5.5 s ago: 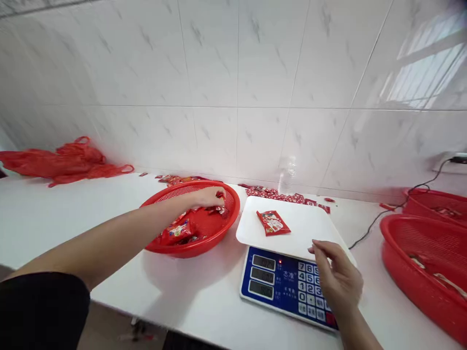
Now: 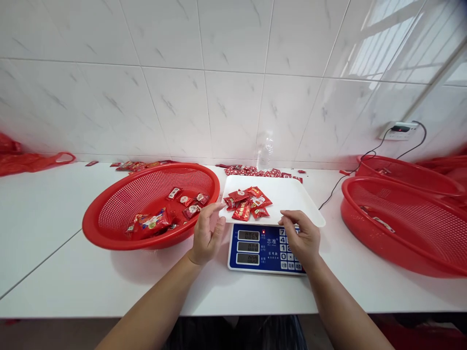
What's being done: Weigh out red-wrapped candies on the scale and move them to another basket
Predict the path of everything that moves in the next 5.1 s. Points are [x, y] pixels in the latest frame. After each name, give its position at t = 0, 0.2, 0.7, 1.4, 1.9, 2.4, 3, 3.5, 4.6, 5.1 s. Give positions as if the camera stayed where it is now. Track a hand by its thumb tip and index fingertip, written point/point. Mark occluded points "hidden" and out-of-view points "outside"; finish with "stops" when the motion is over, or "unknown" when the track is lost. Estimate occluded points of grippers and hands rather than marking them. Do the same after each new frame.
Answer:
small dark red candy: hidden hidden hidden hidden hidden [229, 198] [208, 187] hidden hidden hidden
left hand: [222, 221]/[220, 205] [220, 220]/[218, 204] [219, 219]/[216, 203] [221, 221]/[218, 205] [213, 224]/[208, 208] [219, 232]/[218, 218] [223, 231]/[228, 226] [230, 220]/[232, 210] [215, 215]/[212, 199] [213, 215]/[211, 206]
right hand: [285, 219]/[280, 214] [273, 217]/[267, 210] [253, 193]/[251, 187] [259, 190]/[253, 185] [237, 205]/[230, 195] [227, 203]/[220, 199] [210, 195]/[206, 190] [249, 201]/[239, 198] [217, 212]/[211, 212] [238, 200]/[229, 196]

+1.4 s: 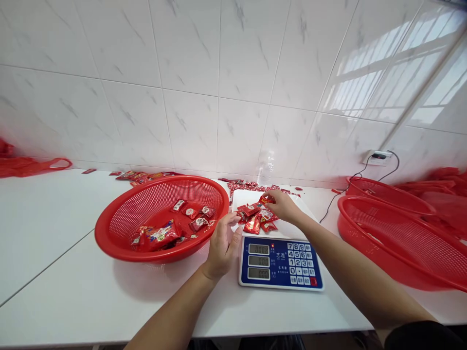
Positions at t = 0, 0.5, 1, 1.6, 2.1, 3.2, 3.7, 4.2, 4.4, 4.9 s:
small dark red candy: hidden hidden [242, 210] [224, 199] hidden hidden hidden hidden hidden hidden
left hand: [238, 231]/[236, 215] [234, 234]/[230, 217] [239, 241]/[240, 227] [242, 241]/[248, 236] [246, 231]/[247, 222] [236, 225]/[233, 209] [233, 224]/[230, 216] [233, 221]/[229, 213] [234, 220]/[231, 214] [237, 224]/[234, 216]
right hand: [268, 204]/[262, 199] [250, 217]/[242, 207] [240, 215]/[233, 210] [225, 206]/[221, 202] [261, 214]/[251, 210] [238, 221]/[233, 222] [258, 211]/[249, 207] [262, 216]/[261, 200] [246, 225]/[246, 202] [246, 214]/[246, 203]

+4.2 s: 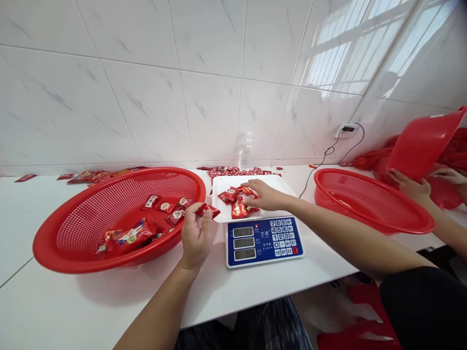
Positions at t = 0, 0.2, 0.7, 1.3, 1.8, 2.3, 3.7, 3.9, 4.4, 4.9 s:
small red wrapped candy: [209, 211] [210, 211] [214, 214] [215, 215] [216, 216] [217, 217] [214, 218] [216, 218] stops
handful of red wrapped candies: [239, 201] [239, 201] [233, 197] [241, 178] [237, 168] [239, 168] [224, 195] [264, 175] [348, 191] hidden
left hand: [209, 213]/[205, 205] [210, 212]/[207, 206] [215, 215]/[211, 208] [216, 216]/[213, 208] [217, 216]/[214, 209] [218, 216]/[216, 210] [218, 218]/[216, 212] stops
right hand: [241, 202]/[240, 187] [226, 214]/[225, 191] [225, 203]/[225, 191] [230, 174]/[232, 167] [228, 172]/[233, 167] [230, 168]/[237, 165] [222, 203]/[225, 199] [258, 180]/[256, 177] [339, 186]/[345, 187] [305, 172]/[303, 169]

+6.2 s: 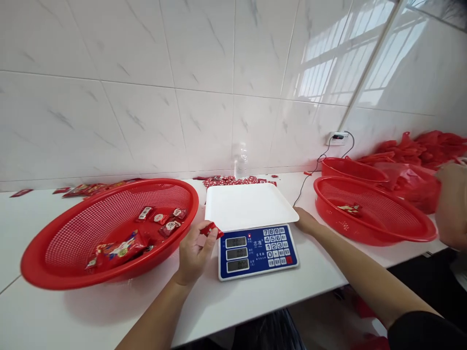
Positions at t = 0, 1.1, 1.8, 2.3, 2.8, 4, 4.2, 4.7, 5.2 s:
small red wrapped candy: [212, 230] [232, 221] stops
pair of dark red candy packets: hidden hidden hidden hidden hidden [145, 222] [178, 200] [233, 209] [233, 209]
left hand: [214, 231]/[212, 225] [156, 247]/[159, 226] [151, 236]/[141, 229] [160, 263]/[161, 252] [175, 254]/[175, 241] [157, 231]/[160, 224] [191, 208]/[192, 202] [225, 205]/[225, 195] [136, 265]/[138, 251]

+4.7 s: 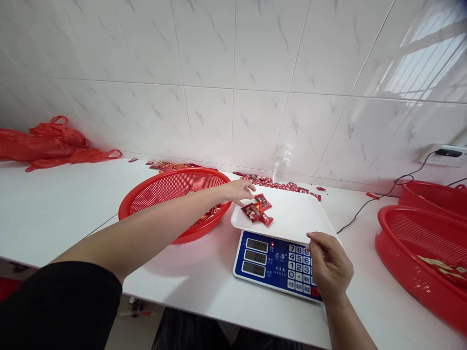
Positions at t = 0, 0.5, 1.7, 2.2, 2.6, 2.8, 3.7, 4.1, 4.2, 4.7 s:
red and gold snack packet: hidden hidden [204, 211] [225, 203] [245, 196] [254, 198] stops
bunch of dark red wrapped candies: hidden hidden hidden hidden hidden hidden hidden hidden [194, 202] [215, 177]
left hand: [254, 201]/[257, 191] [178, 227]/[181, 217] [207, 215]/[200, 216] unknown

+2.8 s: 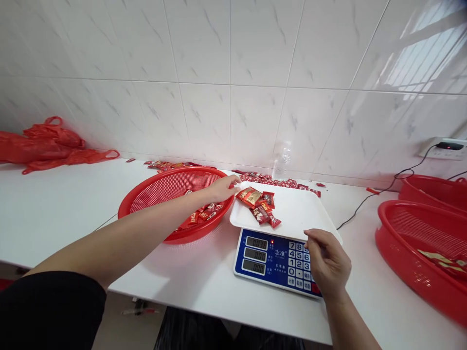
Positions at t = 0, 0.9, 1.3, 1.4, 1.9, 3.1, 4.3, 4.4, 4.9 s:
bunch of dark red wrapped candies: hidden hidden hidden [192, 201] [212, 176] [250, 207] [253, 206] [249, 202] [218, 194]

